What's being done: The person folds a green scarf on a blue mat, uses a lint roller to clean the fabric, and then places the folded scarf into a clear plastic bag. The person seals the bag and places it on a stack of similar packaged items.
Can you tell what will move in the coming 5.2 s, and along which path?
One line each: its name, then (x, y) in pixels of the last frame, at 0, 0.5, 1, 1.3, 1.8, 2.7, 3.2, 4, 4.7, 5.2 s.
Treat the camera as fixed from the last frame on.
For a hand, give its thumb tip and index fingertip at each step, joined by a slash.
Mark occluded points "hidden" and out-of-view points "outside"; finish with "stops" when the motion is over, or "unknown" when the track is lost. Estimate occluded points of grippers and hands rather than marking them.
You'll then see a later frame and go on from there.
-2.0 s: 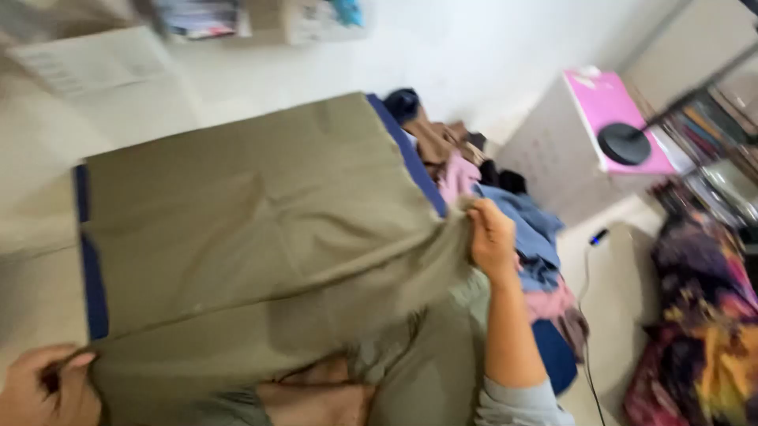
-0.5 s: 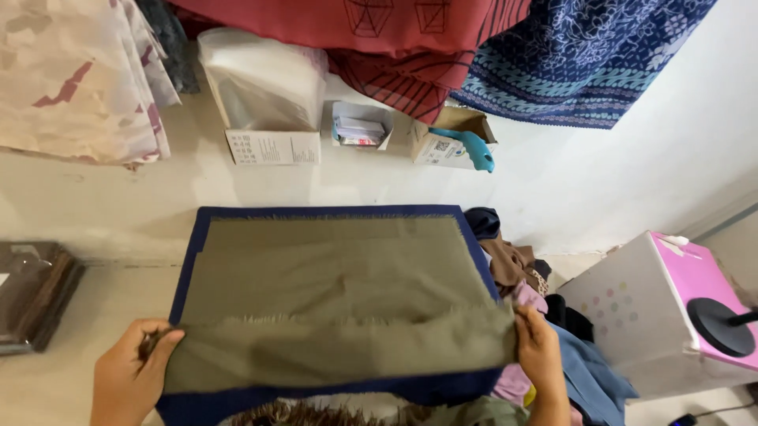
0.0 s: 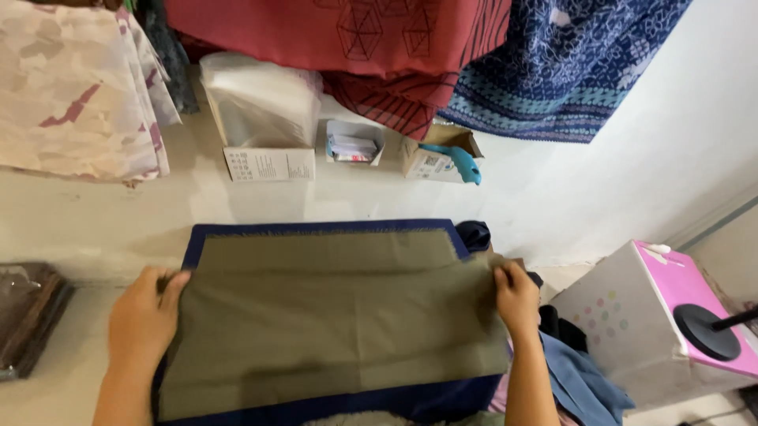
olive green scarf: (338, 322) (333, 304) (326, 302) (337, 306) (338, 302) (339, 308) (342, 325) outside (353, 312) (335, 300)
left hand: (186, 277)/(173, 284) (223, 233)/(212, 240) (213, 238)/(205, 246) (215, 238)/(210, 242) (206, 237)/(204, 249) (210, 232)/(203, 239) (123, 240)/(121, 257) unknown
right hand: (500, 270)/(497, 275) (451, 235)/(451, 244) (446, 235)/(451, 239) (447, 238)/(454, 237) (443, 236)/(447, 240) (451, 230)/(454, 232) (538, 245)/(534, 247) outside (524, 193)/(526, 197) (442, 228)/(451, 230)

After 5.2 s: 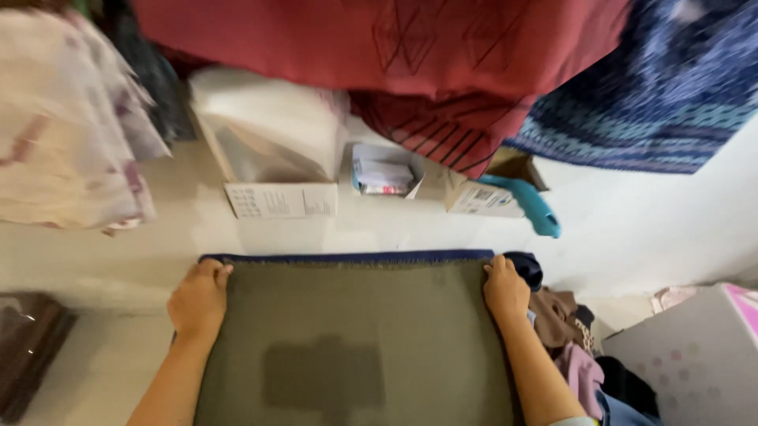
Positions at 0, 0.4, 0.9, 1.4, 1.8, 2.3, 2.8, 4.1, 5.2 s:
olive green scarf: (358, 353) (371, 362) (361, 363) (361, 380) (373, 388) (372, 377) (366, 405) (350, 388) (356, 403)
left hand: (229, 268)/(217, 273) (349, 307)/(350, 275) (298, 323)/(282, 296) (185, 413)/(165, 388) outside outside outside outside outside
right hand: (485, 265)/(496, 267) (350, 314)/(351, 280) (392, 342)/(398, 301) (507, 375)/(517, 340) outside/(567, 417) outside outside (568, 404)/(565, 385) outside

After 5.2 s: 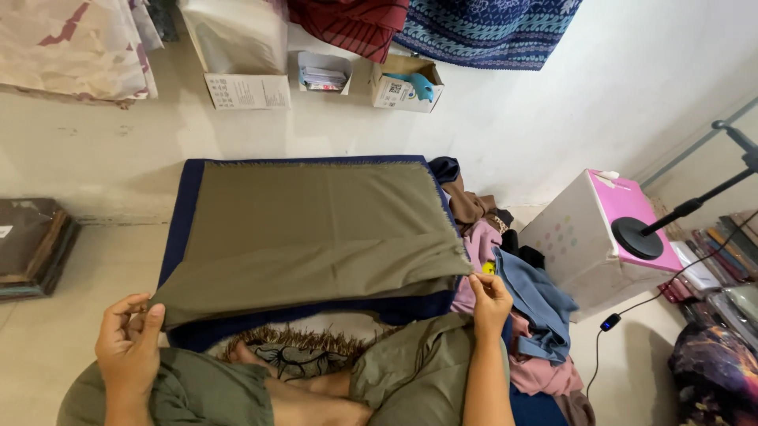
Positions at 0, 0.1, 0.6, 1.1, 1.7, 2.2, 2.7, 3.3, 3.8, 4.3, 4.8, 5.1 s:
olive green scarf: (320, 237) (319, 241) (319, 269) (324, 287) (331, 289) (330, 297) (331, 294) (324, 276) (310, 240) (324, 229) stops
teal lint roller: (416, 84) (416, 84) (416, 84) (416, 84) (416, 84) (416, 84) (416, 84) (416, 84) (416, 84) (402, 78) (327, 215) (253, 228)
left hand: (156, 307)/(147, 298) (157, 314)/(149, 303) (146, 350)/(148, 342) (161, 419)/(166, 393) outside/(143, 416) outside (174, 382)/(163, 353) (223, 273)/(212, 255) (249, 220)/(240, 200) (229, 213)/(226, 196) (175, 220)/(176, 208) (175, 219)/(175, 207)
right hand: (473, 277)/(475, 278) (474, 280)/(476, 280) (499, 306)/(500, 309) (457, 335)/(478, 325) (508, 344)/(510, 344) (499, 382)/(498, 363) (456, 346)/(467, 317) (426, 237)/(437, 223) (386, 201)/(385, 186) (397, 58)/(418, 68) (354, 243)/(358, 213) (267, 248)/(263, 227)

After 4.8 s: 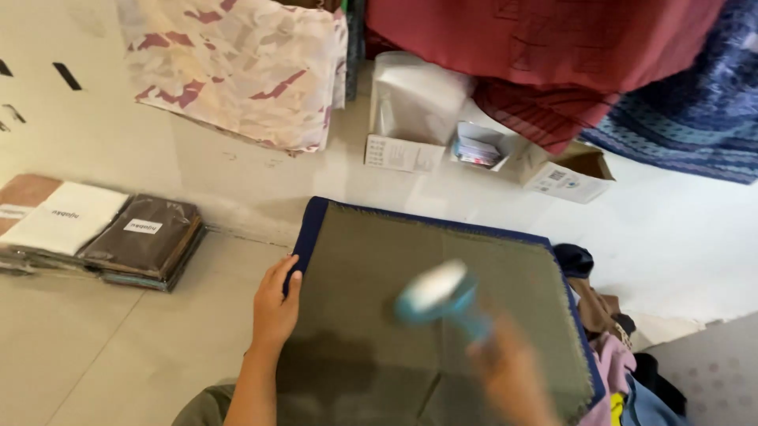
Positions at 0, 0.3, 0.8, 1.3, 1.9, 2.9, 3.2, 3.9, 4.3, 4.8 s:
teal lint roller: (444, 301) (362, 292) (365, 289) (392, 263) (430, 354) (484, 387) (475, 283) (497, 254) (508, 239) (562, 399)
left hand: (296, 273)/(297, 257) (296, 273)/(297, 256) (310, 275)/(312, 258) (356, 304)/(347, 276) (354, 305)/(348, 276) (353, 307)/(346, 278) (351, 307)/(344, 277) (347, 309)/(342, 279) (345, 308)/(337, 280) (340, 310)/(337, 280)
right hand: (475, 349)/(483, 312) (374, 322)/(374, 297) (377, 321)/(375, 292) (397, 293)/(402, 269) (435, 366)/(440, 332) (492, 418)/(500, 387) (480, 325)/(478, 322) unknown

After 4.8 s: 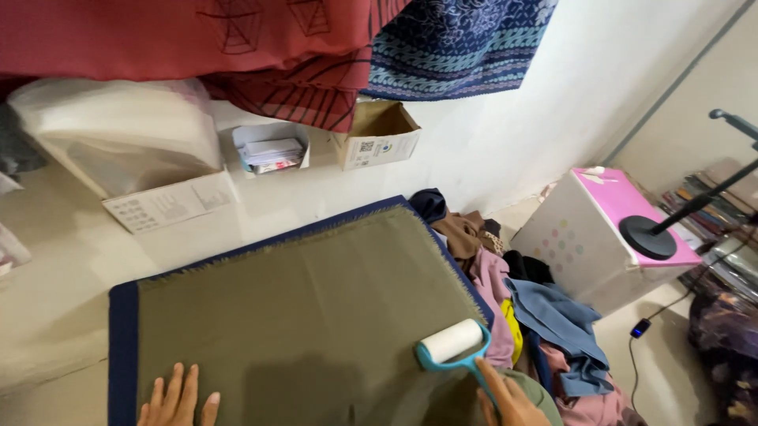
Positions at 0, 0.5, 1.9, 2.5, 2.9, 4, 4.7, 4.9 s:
olive green scarf: (302, 337) (302, 337) (302, 337) (301, 312) (304, 327) (296, 332) outside outside
teal lint roller: (457, 349) (392, 214) (390, 136) stops
left hand: (215, 395)/(194, 365) (213, 398)/(192, 367) (215, 374)/(206, 361) (145, 290)/(122, 289) (143, 292)/(125, 284) (122, 296)/(102, 284) outside outside
right hand: (478, 388)/(476, 352) (406, 231)/(406, 214) (414, 140)/(425, 106) (395, 218)/(392, 196) (393, 220)/(394, 215) (413, 211)/(413, 206) (496, 348)/(492, 351) (505, 358)/(488, 349)

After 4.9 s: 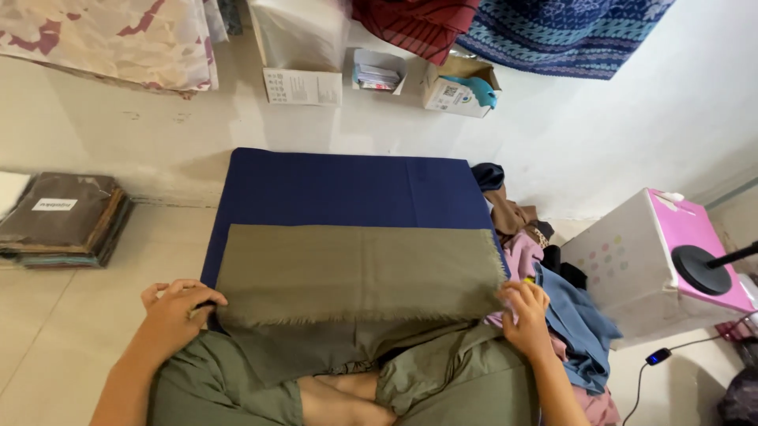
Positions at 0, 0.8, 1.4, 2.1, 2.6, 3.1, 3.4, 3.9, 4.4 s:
olive green scarf: (359, 293) (353, 297) (362, 216) (358, 221) (358, 228) (356, 224) (360, 225) (357, 210) (353, 204)
left hand: (207, 310)/(223, 307) (212, 240)/(212, 240) (227, 111)/(219, 118) (339, 188)/(334, 168) (281, 184)/(274, 165) (300, 305)/(315, 251) (241, 283)/(284, 257) (239, 220)/(236, 224) (253, 162)/(242, 169)
right hand: (510, 310)/(497, 297) (507, 253)/(508, 248) (511, 134)/(513, 135) (348, 182)/(346, 163) (436, 196)/(449, 175) (411, 300)/(379, 258) (453, 298)/(427, 268) (488, 243)/(484, 237) (458, 174)/(465, 173)

